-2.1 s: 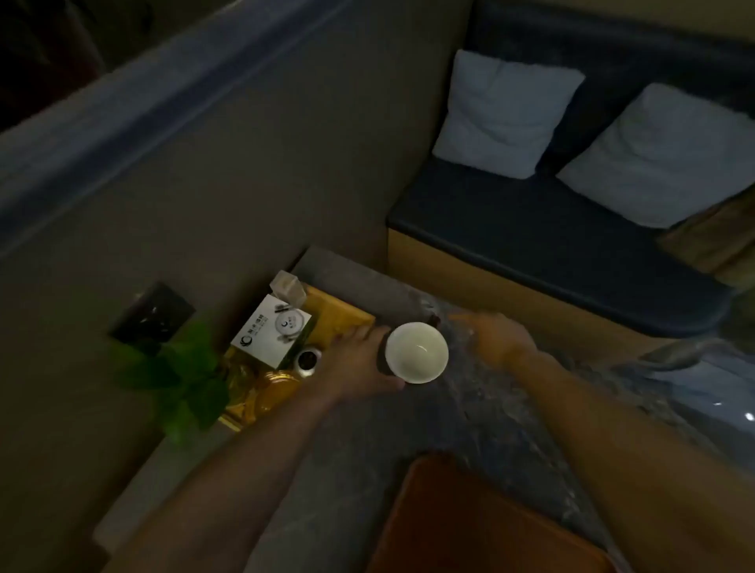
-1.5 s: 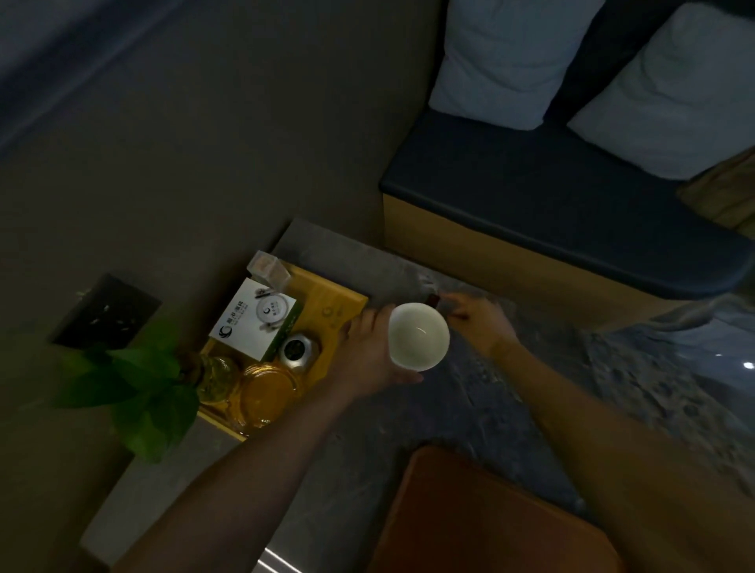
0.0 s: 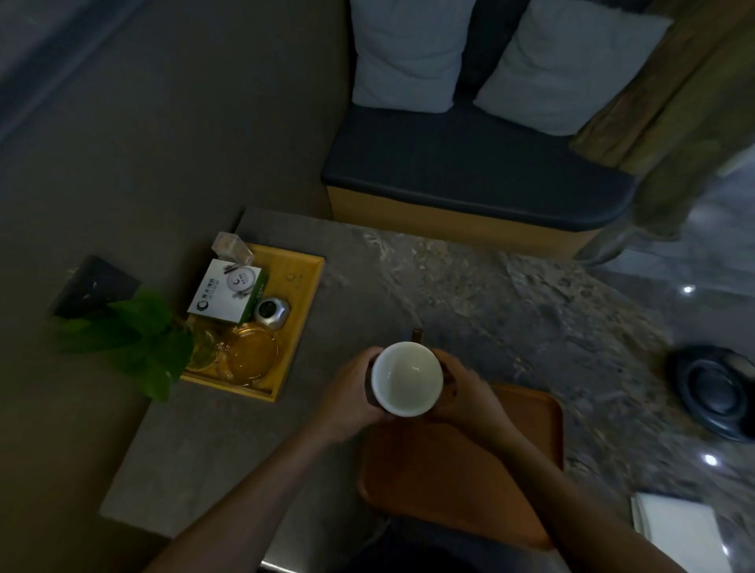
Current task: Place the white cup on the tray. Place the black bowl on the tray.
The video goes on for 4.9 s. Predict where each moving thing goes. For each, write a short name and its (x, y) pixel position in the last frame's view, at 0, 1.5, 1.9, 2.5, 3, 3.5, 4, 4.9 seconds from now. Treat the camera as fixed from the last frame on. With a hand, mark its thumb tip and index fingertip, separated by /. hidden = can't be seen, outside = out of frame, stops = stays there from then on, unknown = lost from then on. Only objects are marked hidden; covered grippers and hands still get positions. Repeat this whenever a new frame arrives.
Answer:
left hand: (410, 412)/(395, 351) (404, 423)/(386, 370) (395, 446)/(382, 435) outside/(533, 541) outside/(592, 560) (592, 514)/(577, 486) (625, 451)/(607, 420) (718, 429)/(670, 349)
right hand: (409, 415)/(423, 352) (418, 420)/(428, 371) (476, 472)/(485, 457) outside outside outside outside (751, 443)/outside

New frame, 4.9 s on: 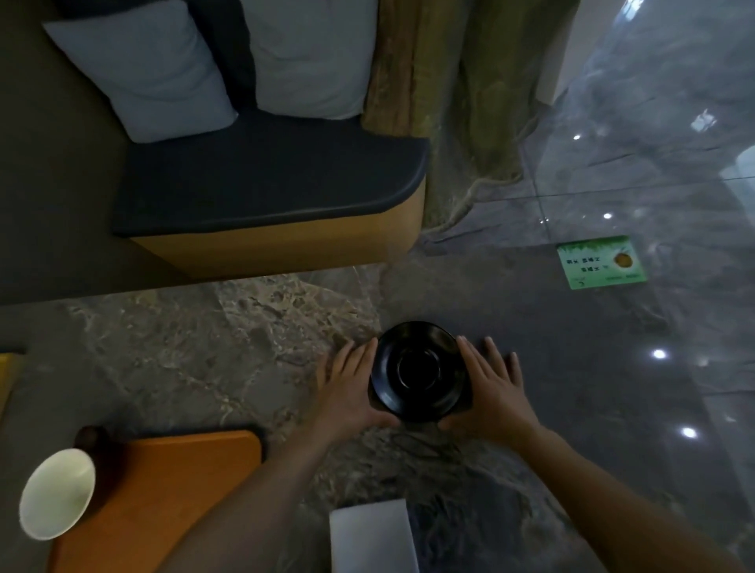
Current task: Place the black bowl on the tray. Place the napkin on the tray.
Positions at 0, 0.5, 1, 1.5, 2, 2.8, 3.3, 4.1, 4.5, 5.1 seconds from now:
shallow black bowl: (419, 371) (416, 372) (370, 399) (266, 463) (168, 550) (188, 540) (195, 525) stops
left hand: (403, 417)/(373, 339) (401, 419)/(371, 341) (359, 452)/(324, 363) (249, 527)/(215, 416) outside/(130, 496) outside/(147, 497) outside/(153, 487) outside/(149, 492) outside/(144, 493) outside/(250, 559)
right hand: (435, 420)/(461, 337) (424, 419)/(451, 338) (384, 454)/(411, 356) (265, 535)/(301, 413) outside/(211, 493) outside/(237, 488) outside/(237, 477) outside/(252, 495) outside/(253, 496) outside/(336, 546)

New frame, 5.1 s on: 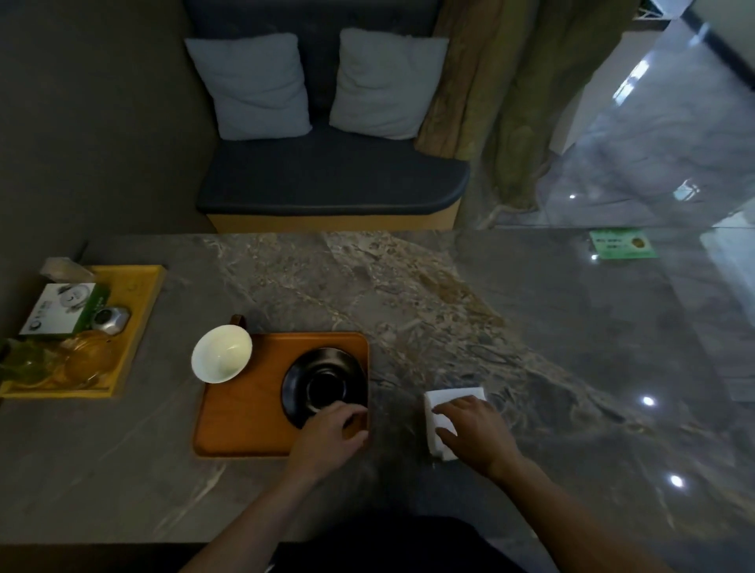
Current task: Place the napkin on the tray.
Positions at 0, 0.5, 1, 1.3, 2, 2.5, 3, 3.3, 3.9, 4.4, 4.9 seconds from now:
folded white napkin: (452, 413) (452, 413) (461, 423) (469, 433) (439, 429) (348, 442) (254, 439) (225, 435) (229, 421) (226, 423) (221, 426)
left hand: (373, 430)/(372, 408) (438, 422)/(426, 393) (432, 415)/(429, 390) (440, 427)/(437, 412) (406, 413)/(397, 405) (312, 428)/(305, 414) (223, 420)/(217, 410) (199, 422)/(198, 408) (219, 428)/(205, 395) (217, 432)/(203, 396) (201, 419)/(190, 385)
right hand: (440, 426)/(435, 407) (493, 430)/(483, 383) (488, 432)/(475, 383) (486, 424)/(489, 406) (461, 410)/(467, 387) (376, 421)/(382, 394) (280, 438)/(284, 399) (243, 448)/(263, 398) (244, 435)/(267, 390) (238, 435)/(264, 389) (241, 400)/(246, 377)

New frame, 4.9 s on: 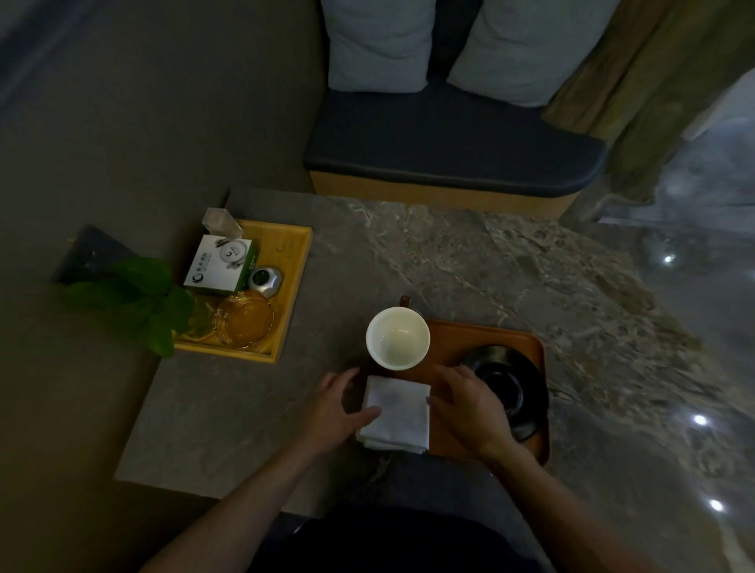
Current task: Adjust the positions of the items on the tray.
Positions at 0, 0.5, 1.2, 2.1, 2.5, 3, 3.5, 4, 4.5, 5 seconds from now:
left hand: (379, 406)/(355, 365) (408, 375)/(374, 318) (389, 365)/(388, 301) (397, 369)/(383, 303) (386, 364)/(388, 295) (394, 368)/(381, 309) (398, 370)/(385, 311) (397, 367)/(383, 308) (398, 376)/(367, 338) (431, 407)/(417, 379)
right hand: (428, 394)/(428, 370) (408, 370)/(407, 300) (400, 376)/(424, 322) (446, 328)/(444, 324) (447, 347)/(443, 338) (450, 342)/(438, 334) (453, 344)/(442, 335) (451, 343)/(440, 335) (457, 370)/(467, 348) (496, 412)/(505, 380)

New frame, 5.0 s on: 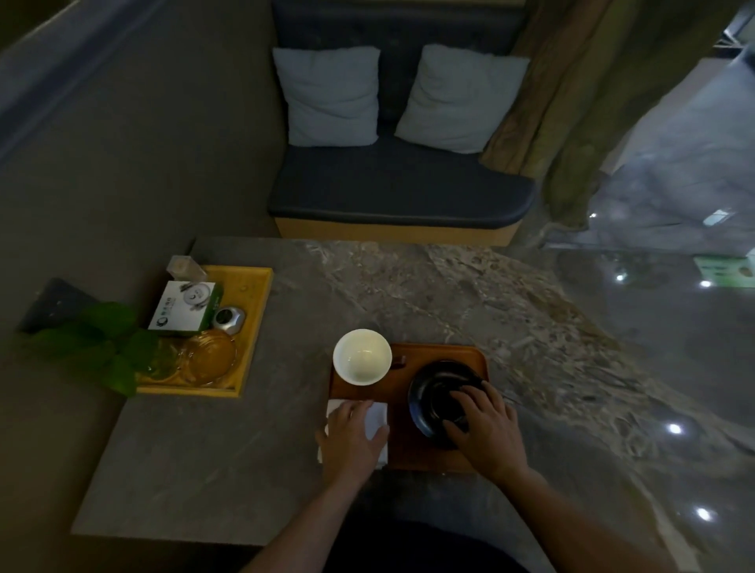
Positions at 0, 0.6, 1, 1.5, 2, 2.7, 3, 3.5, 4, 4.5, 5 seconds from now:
left hand: (386, 422)/(373, 397) (429, 442)/(411, 384) (430, 434)/(411, 384) (426, 435)/(408, 384) (419, 436)/(402, 385) (418, 436)/(401, 386) (410, 436)/(398, 389) (338, 460)/(339, 423) (325, 472)/(333, 421) (328, 462)/(336, 421) (328, 459)/(336, 422)
right hand: (444, 419)/(452, 390) (470, 450)/(487, 391) (471, 443)/(487, 388) (469, 445)/(483, 393) (463, 444)/(477, 394) (462, 443)/(478, 390) (462, 453)/(476, 396) (413, 466)/(419, 438) (371, 480)/(378, 422) (367, 464)/(375, 414) (368, 462)/(373, 417)

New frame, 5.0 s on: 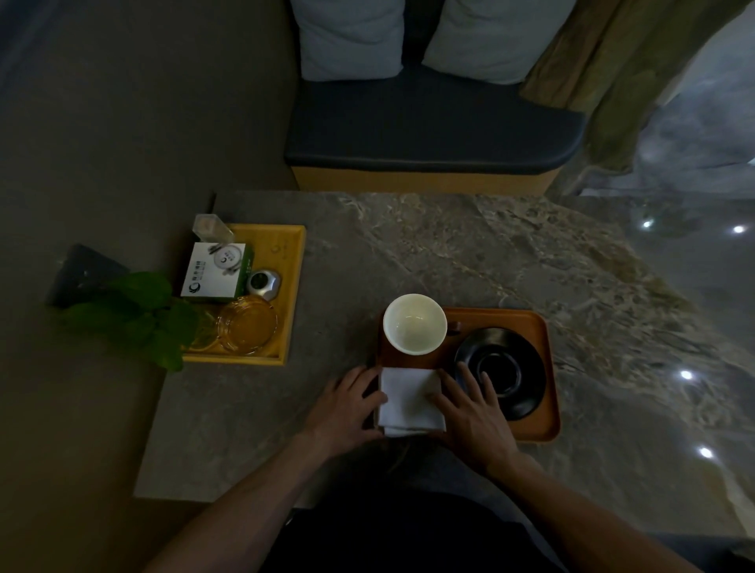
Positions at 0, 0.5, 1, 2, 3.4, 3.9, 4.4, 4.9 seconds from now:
left hand: (383, 429)/(387, 391) (386, 421)/(388, 384) (397, 434)/(390, 386) (401, 419)/(393, 376) (396, 421)/(395, 376) (390, 424)/(392, 380) (392, 426)/(392, 380) (390, 418)/(387, 379)
right hand: (425, 432)/(427, 385) (430, 422)/(427, 380) (424, 420)/(425, 371) (428, 414)/(424, 368) (430, 416)/(425, 369) (432, 425)/(424, 377) (432, 425)/(424, 377) (435, 414)/(440, 384)

